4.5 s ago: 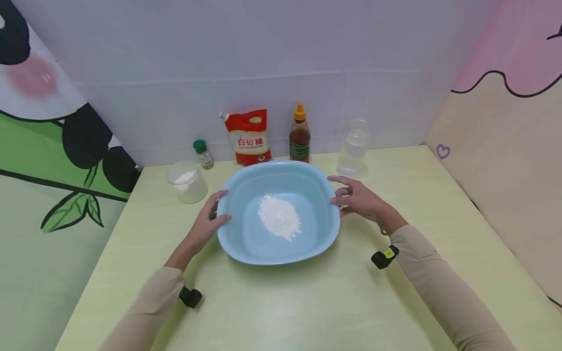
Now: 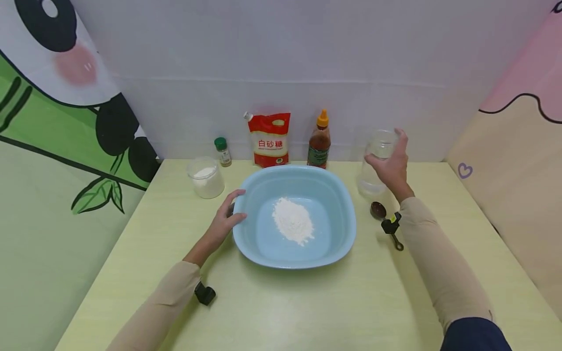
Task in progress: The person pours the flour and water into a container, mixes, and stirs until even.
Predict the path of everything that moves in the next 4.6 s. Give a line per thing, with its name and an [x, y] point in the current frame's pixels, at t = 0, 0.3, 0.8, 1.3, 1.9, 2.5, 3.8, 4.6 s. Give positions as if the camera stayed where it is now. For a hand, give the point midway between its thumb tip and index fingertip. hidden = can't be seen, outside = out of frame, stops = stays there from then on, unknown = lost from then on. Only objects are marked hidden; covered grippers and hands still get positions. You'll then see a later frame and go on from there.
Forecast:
tall clear water bottle: [377, 162] [377, 161] [374, 166] [360, 175] [348, 176] [347, 177] [340, 176] [336, 174]
right hand: [372, 142] [368, 141] [357, 150] [339, 164] [326, 167] [321, 170] [312, 169] [306, 165]

